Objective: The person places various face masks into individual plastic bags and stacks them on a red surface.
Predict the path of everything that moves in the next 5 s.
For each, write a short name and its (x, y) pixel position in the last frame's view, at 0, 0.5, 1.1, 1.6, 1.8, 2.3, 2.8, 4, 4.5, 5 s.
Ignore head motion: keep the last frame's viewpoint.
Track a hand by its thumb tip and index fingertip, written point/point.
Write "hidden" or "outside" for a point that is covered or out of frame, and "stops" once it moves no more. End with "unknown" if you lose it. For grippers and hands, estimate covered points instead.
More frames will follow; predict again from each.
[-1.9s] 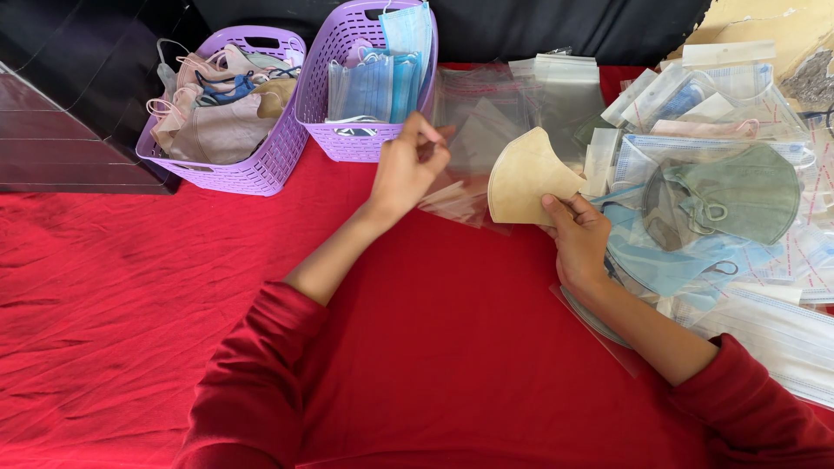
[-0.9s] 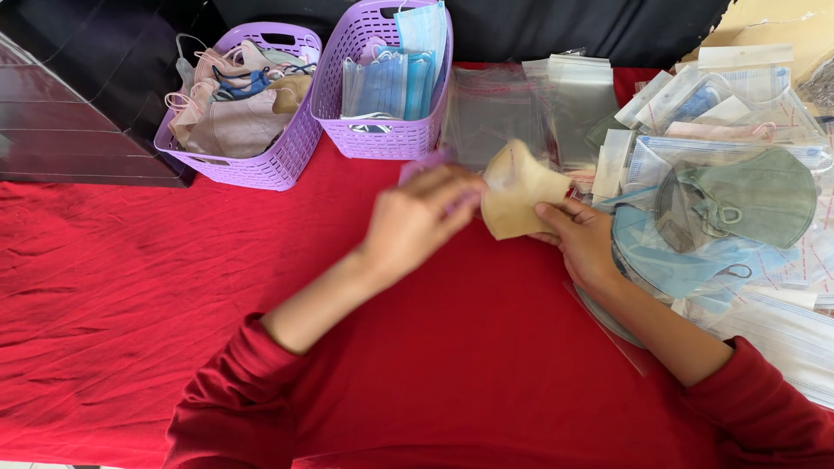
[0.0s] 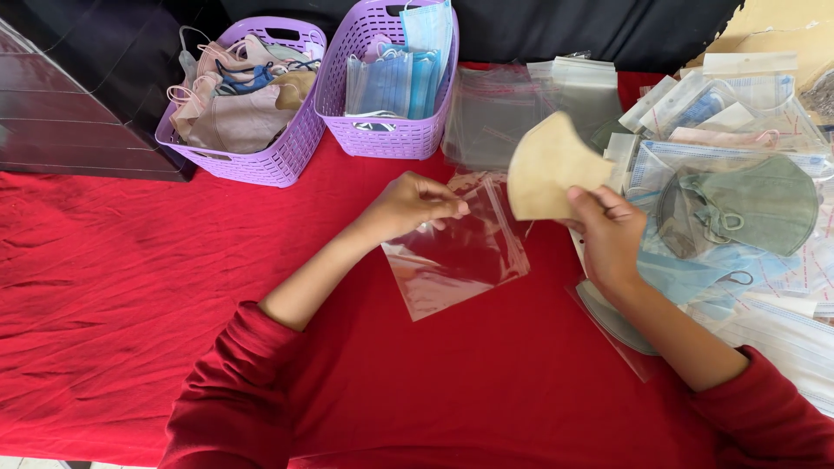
beige cloth face mask: (554, 169) (523, 195) (503, 231) (499, 247) (490, 258) (529, 198) (510, 216) (505, 224) (483, 193) (569, 199)
small clear plastic bag: (456, 248) (458, 236) (456, 249) (465, 257) (472, 261) (505, 194) (501, 214) (507, 221) (496, 191) (582, 195)
left hand: (466, 208)/(465, 207) (470, 199)/(470, 188) (471, 207)/(475, 186) (483, 217)/(491, 191) (497, 230)/(508, 195) (488, 203)/(484, 174) (488, 213)/(483, 189) (496, 230)/(500, 211) (464, 192)/(469, 188) (484, 216)/(496, 191)
right hand: (572, 189)/(570, 191) (552, 211)/(550, 203) (530, 236)/(526, 232) (520, 236)/(519, 233) (505, 249)/(505, 242) (550, 204)/(552, 195) (533, 221)/(538, 208) (523, 233)/(524, 215) (575, 195)/(589, 152) (639, 174)/(635, 148)

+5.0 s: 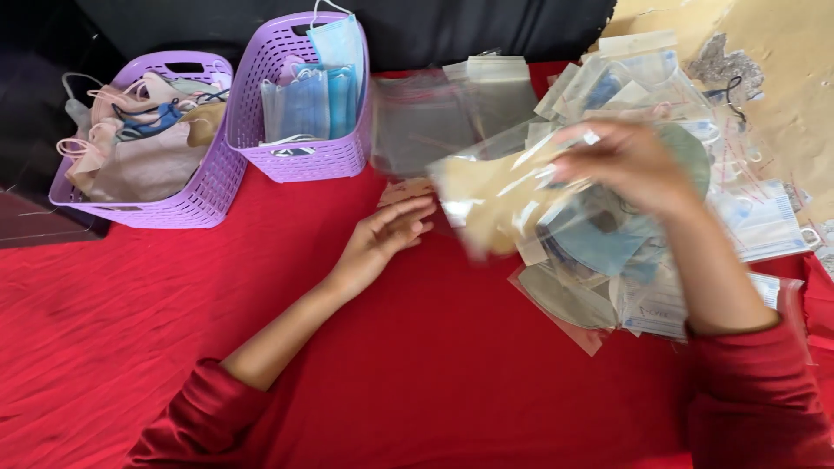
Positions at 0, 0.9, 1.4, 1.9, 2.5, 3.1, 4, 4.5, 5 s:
beige cloth face mask: (498, 198) (638, 158) stops
small clear plastic bag: (508, 193) (646, 157) stops
pale blue surgical mask: (296, 109) (296, 109) (296, 109) (303, 91) (426, 232) (428, 291) (421, 262) (424, 253) (439, 274)
left hand: (418, 228)/(429, 200) (437, 248)/(435, 199) (371, 74)/(368, 73) (329, 102)/(302, 92) (398, 212)/(387, 157) (417, 256)/(433, 244) (398, 227)/(408, 218) (394, 219)/(408, 208) (373, 198)/(345, 162)
right hand: (555, 165)/(549, 140) (469, 236)/(465, 222) (474, 233)/(474, 214) (474, 236)/(473, 215) (486, 224)/(476, 211) (520, 188)/(520, 185) (475, 238)/(473, 211) (481, 224)/(469, 203) (460, 262)/(448, 237)

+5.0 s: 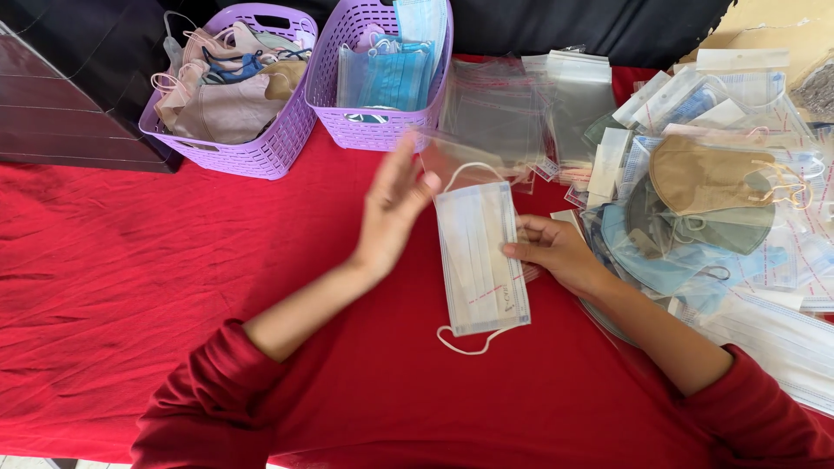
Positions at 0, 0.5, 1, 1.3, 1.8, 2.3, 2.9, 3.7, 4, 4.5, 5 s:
pale blue surgical mask: (482, 258) (493, 265) (500, 283) (493, 279) (491, 288) (491, 288) (493, 266) (484, 210) (488, 216) (540, 187) (568, 164)
clear plastic bag with white header: (474, 221) (444, 244) (420, 243) (403, 242) (413, 246) (415, 245) (402, 242) (431, 251) (435, 239) (407, 235) (409, 239)
left hand: (438, 168)/(411, 130) (354, 205)/(371, 190) (454, 248)/(457, 211) (441, 236)/(426, 228) (453, 246)/(455, 240) (454, 243)/(462, 238) (435, 219)/(438, 214) (455, 194)/(456, 190) (450, 191)/(449, 191) (429, 187)/(434, 181) (431, 200)/(439, 188)
right hand: (505, 251)/(495, 225) (507, 251)/(501, 215) (506, 256)/(500, 221) (506, 255)/(499, 232) (496, 264)/(486, 255) (498, 257)/(492, 262) (513, 252)/(504, 214) (535, 211)/(542, 177) (551, 206)/(542, 194) (595, 175)/(595, 165) (648, 161)/(652, 143)

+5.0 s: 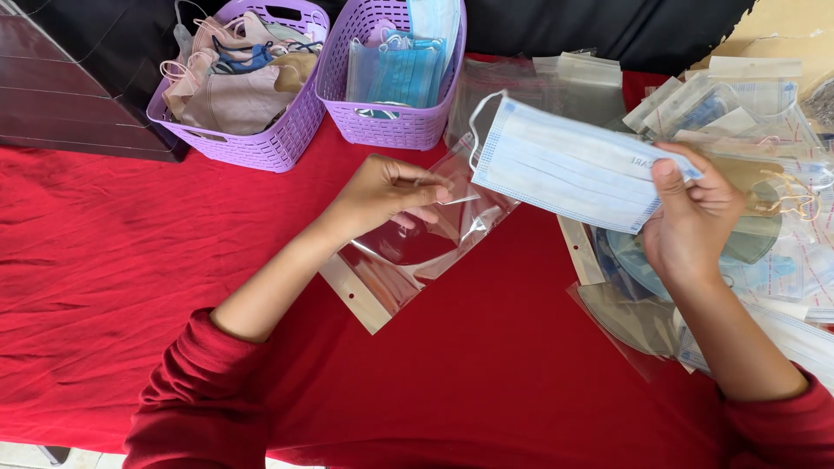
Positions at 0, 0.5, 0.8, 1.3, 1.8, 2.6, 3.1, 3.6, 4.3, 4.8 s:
pale blue surgical mask: (580, 165) (551, 198) (527, 223) (533, 225) (522, 242) (517, 237) (502, 249) (505, 238) (515, 202) (515, 211)
clear plastic bag with white header: (420, 234) (399, 253) (386, 270) (388, 268) (381, 272) (382, 263) (400, 263) (415, 244) (451, 188) (466, 195)
left hand: (443, 196)/(451, 185) (446, 200)/(457, 190) (420, 223)/(429, 202) (429, 219)/(436, 200) (430, 225)/(438, 202) (434, 205)/(446, 190) (455, 219)/(463, 195) (479, 214)/(491, 184) (481, 223)/(486, 227) (495, 221)/(487, 201)
right hand: (660, 165)/(665, 147) (611, 178)/(608, 168) (570, 195)/(569, 187) (573, 196)/(572, 184) (557, 213)/(556, 207) (560, 206)/(555, 199) (544, 217)/(542, 210) (554, 212)/(552, 204) (570, 193)/(565, 191) (565, 201)/(562, 197)

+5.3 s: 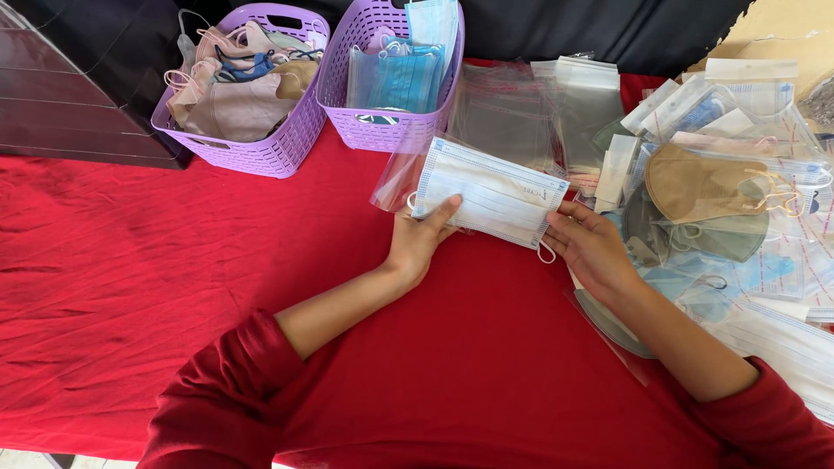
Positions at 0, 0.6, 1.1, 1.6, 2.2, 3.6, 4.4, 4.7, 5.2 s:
pale blue surgical mask: (489, 191) (490, 183) (490, 188) (488, 191) (473, 204) (469, 195) (459, 192) (480, 211) (500, 203)
clear plastic bag with white header: (452, 182) (452, 175) (454, 178) (464, 184) (448, 190) (455, 187) (446, 186) (468, 204) (486, 198)
left hand: (465, 196)/(452, 185) (460, 191)/(450, 180) (464, 196)/(453, 185) (482, 211)/(468, 188) (514, 259)/(504, 213) (504, 243)/(494, 210) (490, 233)/(486, 214) (518, 264)/(512, 232) (367, 137)/(426, 158)
right hand: (551, 216)/(545, 202) (544, 223)/(541, 215) (546, 217)/(549, 204) (538, 222)/(531, 214) (525, 234)/(526, 230) (527, 236)/(524, 221) (551, 233)/(521, 214) (558, 224)/(516, 208) (572, 213)/(539, 203)

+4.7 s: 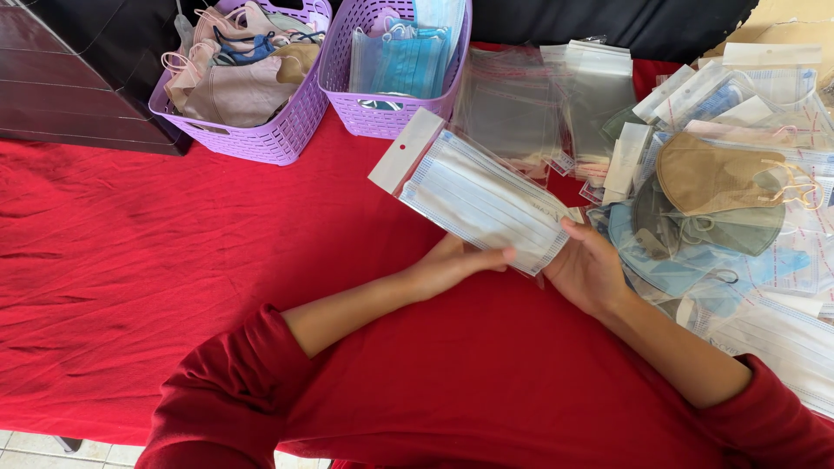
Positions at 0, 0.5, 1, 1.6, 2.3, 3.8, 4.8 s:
pale blue surgical mask: (485, 202) (505, 193) (487, 199) (490, 199) (501, 207) (796, 173) (796, 173)
clear plastic bag with white header: (472, 194) (491, 188) (476, 197) (478, 196) (488, 205) (782, 170) (782, 170)
left hand: (522, 256)/(517, 224) (368, 124)/(429, 147) (432, 182)/(427, 172) (430, 178)/(428, 169) (442, 185)/(440, 176) (459, 210)/(472, 205) (424, 74)/(406, 69)
right hand: (565, 216)/(522, 198) (579, 204)/(545, 194) (573, 196)/(563, 194) (564, 207)/(556, 193) (588, 194)/(551, 195) unknown

